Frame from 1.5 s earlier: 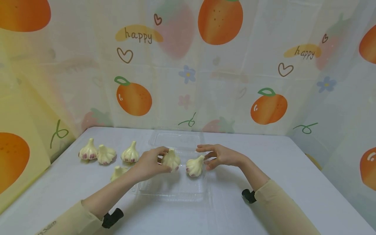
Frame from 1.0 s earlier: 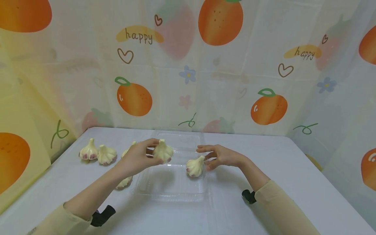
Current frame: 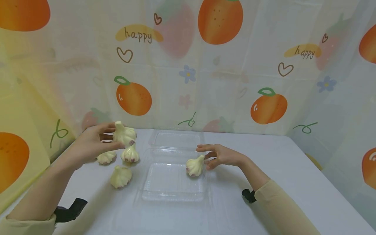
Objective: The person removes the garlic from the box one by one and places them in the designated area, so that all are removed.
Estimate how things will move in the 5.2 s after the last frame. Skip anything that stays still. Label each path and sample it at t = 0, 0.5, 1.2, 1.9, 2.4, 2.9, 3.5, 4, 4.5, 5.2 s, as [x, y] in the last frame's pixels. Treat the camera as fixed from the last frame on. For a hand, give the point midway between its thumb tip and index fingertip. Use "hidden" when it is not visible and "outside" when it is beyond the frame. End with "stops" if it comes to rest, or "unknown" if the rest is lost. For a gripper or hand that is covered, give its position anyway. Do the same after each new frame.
white garlic bulb: [125, 134] [104, 136] [94, 153] [98, 168] [98, 172] [97, 174] [96, 175] stops
left hand: [120, 134] [102, 136] [90, 152] [94, 164] [93, 168] [93, 170] [92, 170] [93, 171] [97, 162] [114, 133]

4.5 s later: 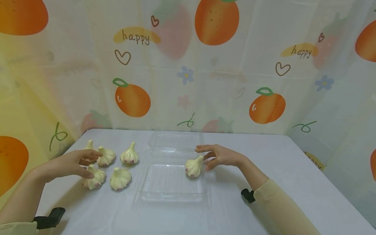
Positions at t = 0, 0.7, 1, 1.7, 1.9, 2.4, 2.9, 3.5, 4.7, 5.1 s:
left hand: [96, 164] [113, 135] [126, 132] [164, 146] [173, 148] [188, 148] [194, 151] [193, 157] [193, 168] [192, 168]

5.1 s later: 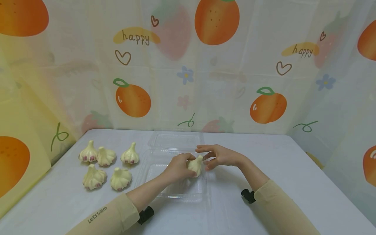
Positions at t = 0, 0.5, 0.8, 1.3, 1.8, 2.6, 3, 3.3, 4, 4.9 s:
white garlic bulb: [194, 167] [195, 166] [195, 164] [189, 157] [174, 147] [130, 127] [109, 127] [93, 133] [69, 148] [74, 164]
left hand: [192, 168] [193, 166] [193, 166] [187, 157] [172, 147] [129, 128] [108, 129] [92, 134] [64, 146] [71, 162]

